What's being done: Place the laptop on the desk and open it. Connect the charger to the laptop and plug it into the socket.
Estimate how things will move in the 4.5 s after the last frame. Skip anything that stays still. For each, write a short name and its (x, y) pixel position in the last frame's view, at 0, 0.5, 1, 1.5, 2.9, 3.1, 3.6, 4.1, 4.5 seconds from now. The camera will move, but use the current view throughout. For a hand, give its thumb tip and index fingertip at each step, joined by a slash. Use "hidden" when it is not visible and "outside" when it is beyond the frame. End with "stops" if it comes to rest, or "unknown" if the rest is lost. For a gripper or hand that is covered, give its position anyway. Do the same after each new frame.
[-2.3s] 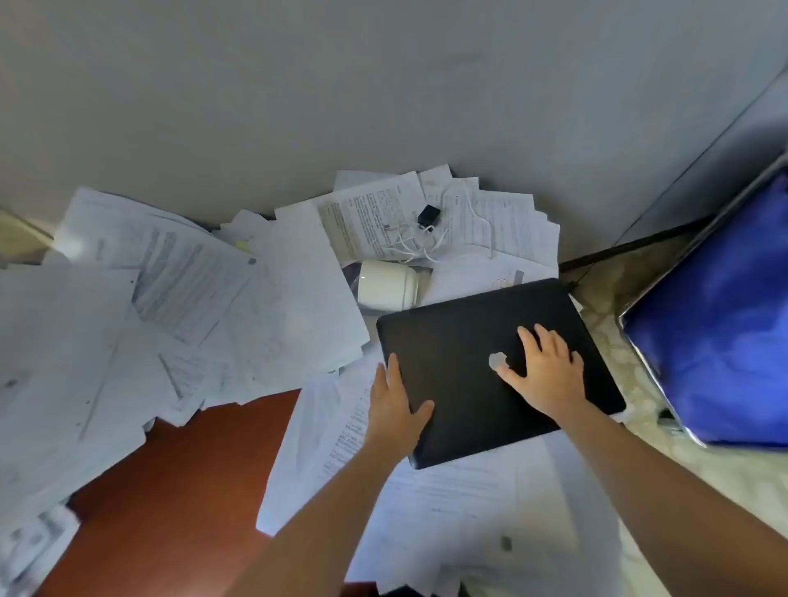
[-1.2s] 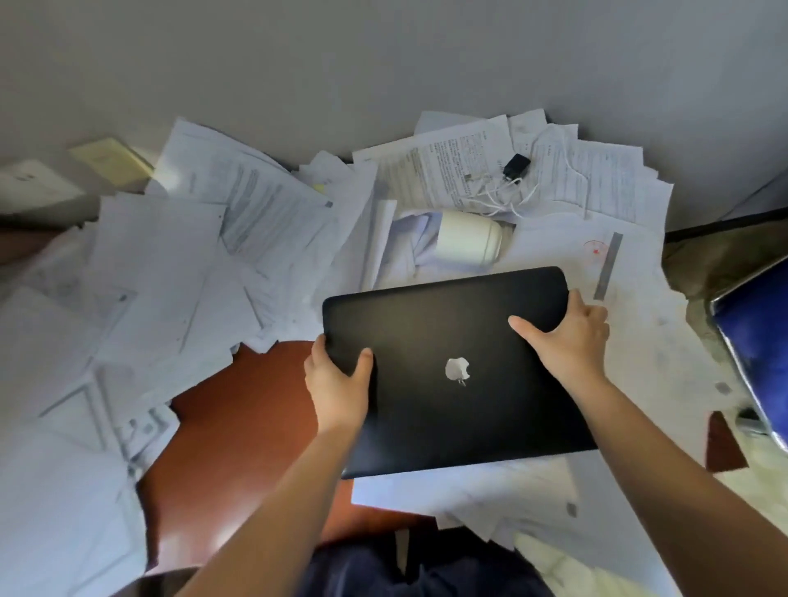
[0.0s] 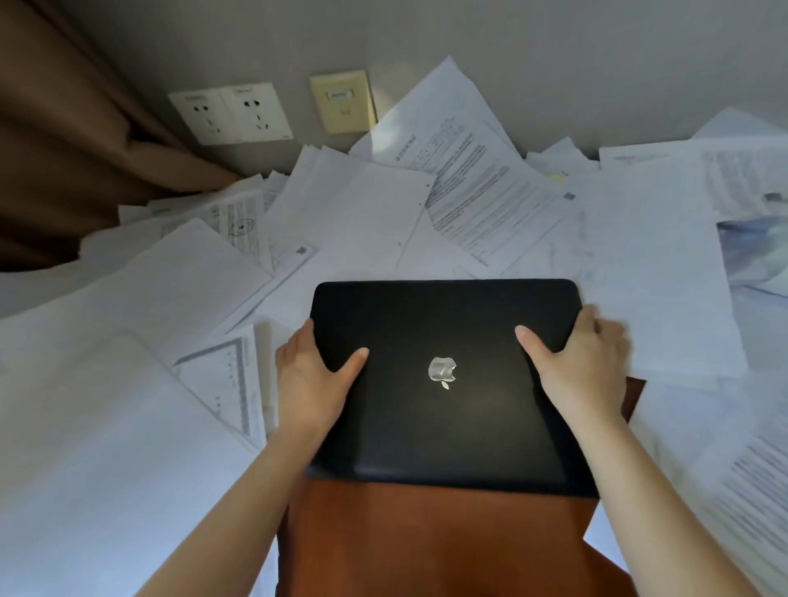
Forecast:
black laptop: (443, 382) (458, 312) (468, 293) (481, 278) (474, 273) (483, 273) (479, 240) (487, 243) (477, 244)
left hand: (364, 345)/(321, 321) (351, 342)/(320, 314) (369, 411)/(332, 342) (372, 486)/(338, 378) (324, 435)/(267, 363) (329, 436)/(313, 375) (340, 433)/(350, 325) (429, 395)/(460, 295) (431, 396)/(471, 305)
right hand: (524, 325)/(594, 302) (529, 335)/(584, 332) (431, 485)/(444, 382) (469, 483)/(475, 426) (454, 450)/(474, 463) (452, 428)/(474, 425) (456, 230)/(485, 234) (457, 84)/(490, 132) (462, 93)/(468, 72)

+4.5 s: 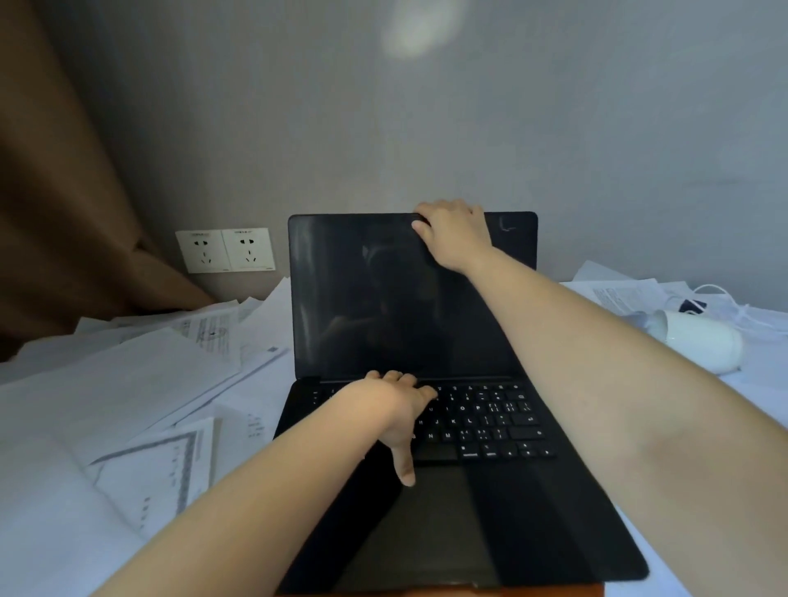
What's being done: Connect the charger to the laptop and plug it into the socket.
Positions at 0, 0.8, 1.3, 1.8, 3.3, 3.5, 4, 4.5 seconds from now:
black laptop: (431, 375) (383, 374) stops
black charger with white cable: (696, 305) (696, 305) (693, 308) (711, 280) (610, 294) (638, 292) (688, 334) (696, 321)
left hand: (409, 473)/(438, 381) (658, 355)/(650, 340) (693, 316)/(671, 315) (703, 297)/(682, 268) (582, 287)/(573, 281) (620, 286)/(587, 265) (711, 305)/(695, 328) (645, 279)/(661, 317)
right hand: (417, 219)/(419, 213) (698, 325)/(683, 323) (700, 323)/(699, 309) (745, 249)/(760, 260) outside outside (755, 318)/(776, 333) outside

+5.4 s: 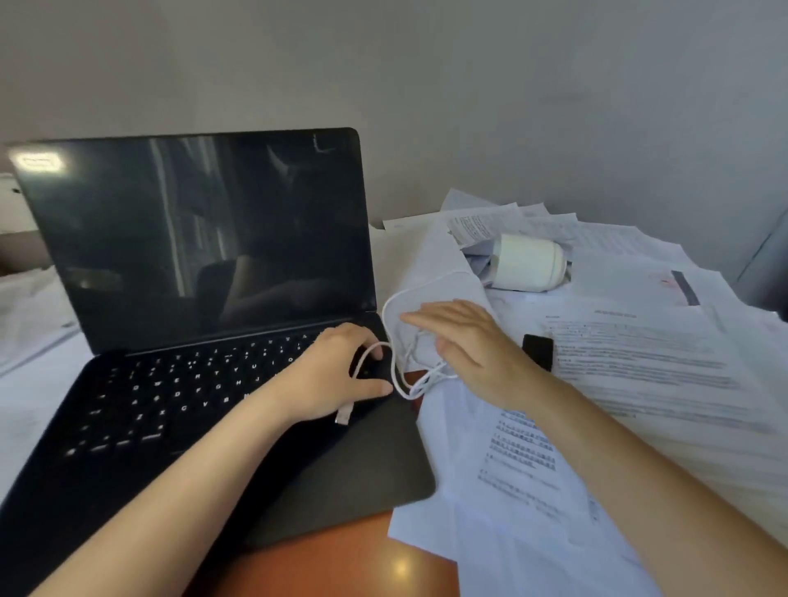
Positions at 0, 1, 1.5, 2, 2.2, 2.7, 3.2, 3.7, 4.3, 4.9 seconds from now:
black charger with white cable: (425, 363) (514, 350) (516, 347) (521, 315) (517, 313) (517, 317) (519, 318) (515, 319) (515, 321) (504, 309)
left hand: (391, 385)/(383, 358) (375, 341)/(386, 353) (375, 326)/(372, 355) (385, 337)/(374, 308) (389, 339)/(372, 317) (393, 344)/(374, 319) (390, 344)/(379, 311) (395, 346)/(382, 311) (375, 344)/(377, 314) (431, 360)/(430, 311)
right hand: (439, 339)/(401, 309) (389, 348)/(384, 353) (383, 347)/(374, 339) (397, 316)/(394, 316) (394, 322)/(386, 318) (392, 321)/(392, 322) (390, 325)/(389, 331) (391, 325)/(385, 327) (383, 327)/(379, 327) (512, 341)/(541, 290)

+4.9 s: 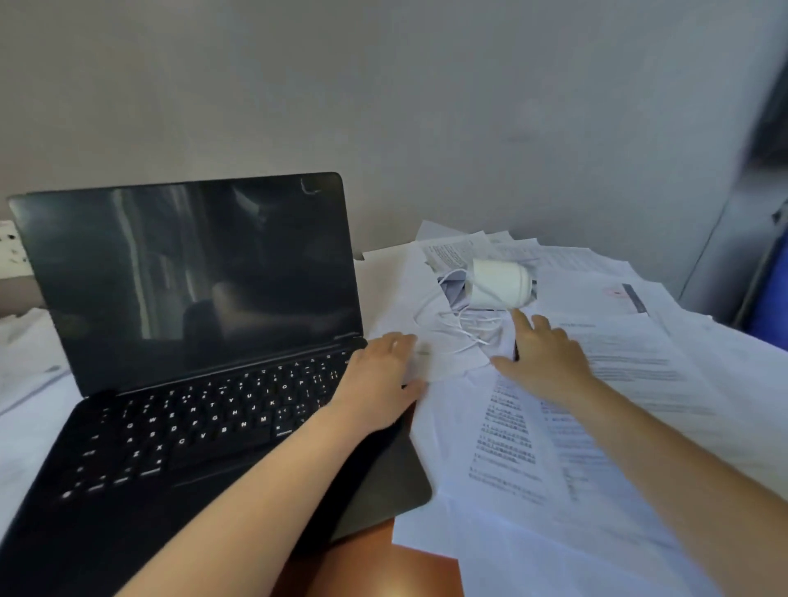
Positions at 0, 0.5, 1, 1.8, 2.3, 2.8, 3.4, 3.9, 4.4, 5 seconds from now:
black charger with white cable: (483, 326) (497, 345) (451, 244) (345, 152) (367, 164) (117, 173) outside outside (0, 244) outside
left hand: (421, 377)/(416, 332) (471, 350)/(462, 347) (404, 215)/(398, 211) (315, 156)/(306, 156) (279, 170)/(278, 176) (127, 175)/(99, 126) outside outside outside outside/(15, 256)
right hand: (492, 355)/(513, 307) (516, 343)/(511, 326) (448, 222)/(453, 238) (344, 135)/(338, 143) (359, 137)/(354, 148) (121, 140)/(107, 144) outside outside outside/(19, 253) outside/(15, 246)

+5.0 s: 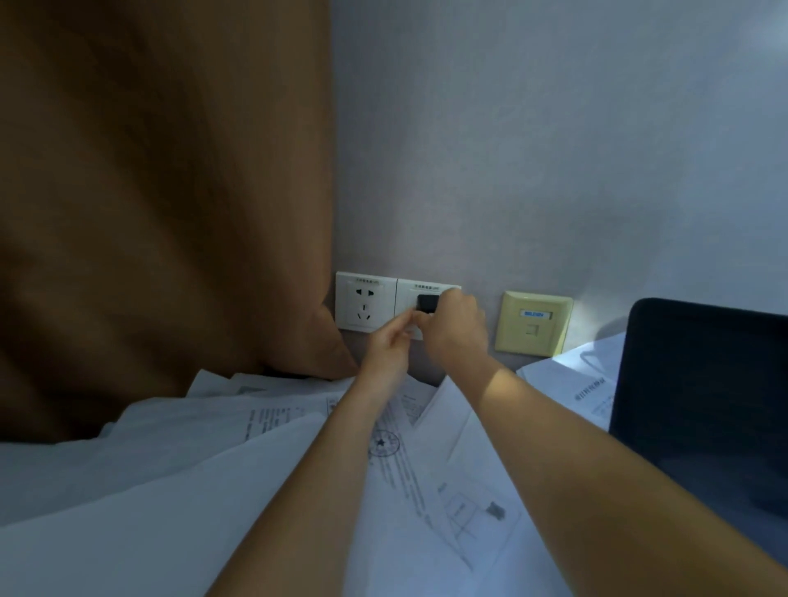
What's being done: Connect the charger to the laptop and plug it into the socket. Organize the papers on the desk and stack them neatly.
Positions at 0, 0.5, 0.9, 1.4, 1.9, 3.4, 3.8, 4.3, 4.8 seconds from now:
printed white sheets with stamp: (400, 480) (400, 480) (400, 480) (400, 480) (400, 480) (400, 480) (400, 480) (400, 480) (375, 485)
left hand: (409, 333)/(427, 323) (400, 328)/(407, 319) (370, 389)/(383, 394) outside outside unknown
right hand: (419, 308)/(437, 314) (410, 295)/(424, 305) (417, 330)/(431, 352) outside unknown

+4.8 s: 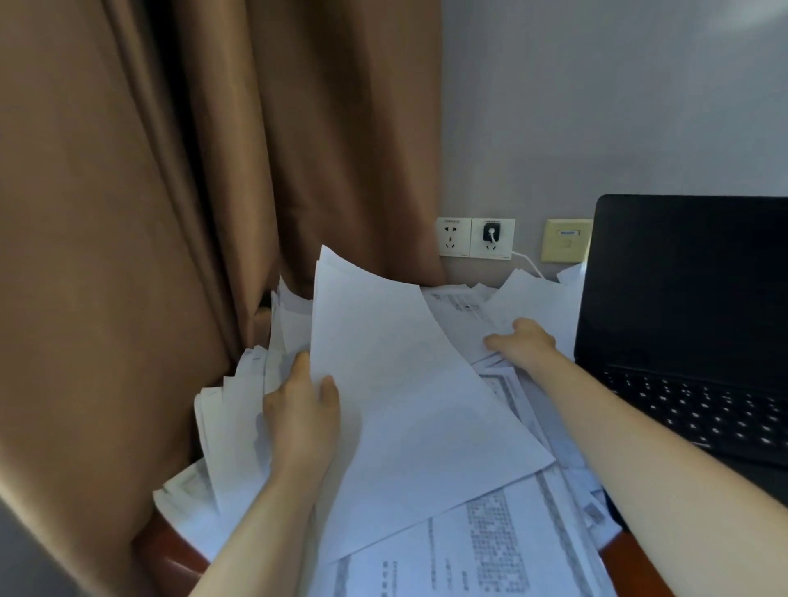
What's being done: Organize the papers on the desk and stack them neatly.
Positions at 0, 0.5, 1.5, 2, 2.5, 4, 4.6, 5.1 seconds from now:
stack of blank white sheets: (406, 406) (405, 411) (390, 405) (391, 400) (398, 407) (443, 474) (406, 446) (403, 435)
printed white sheets with stamp: (468, 322) (478, 255) (584, 254) (603, 238) (615, 285) (473, 430) (418, 428) (415, 440)
left hand: (320, 372)/(315, 353) (321, 368)/(322, 355) (312, 377)/(304, 363) (313, 376)/(311, 368) (325, 355)/(330, 351) (349, 366)/(366, 375) (335, 376)/(336, 367) (317, 371)/(306, 367)
right hand: (485, 340)/(508, 334) (546, 295)/(542, 297) (647, 315)/(667, 294) (667, 302)/(686, 289) (699, 289)/(706, 279) (504, 333)/(510, 331) (454, 328)/(457, 313) (491, 333)/(527, 327)

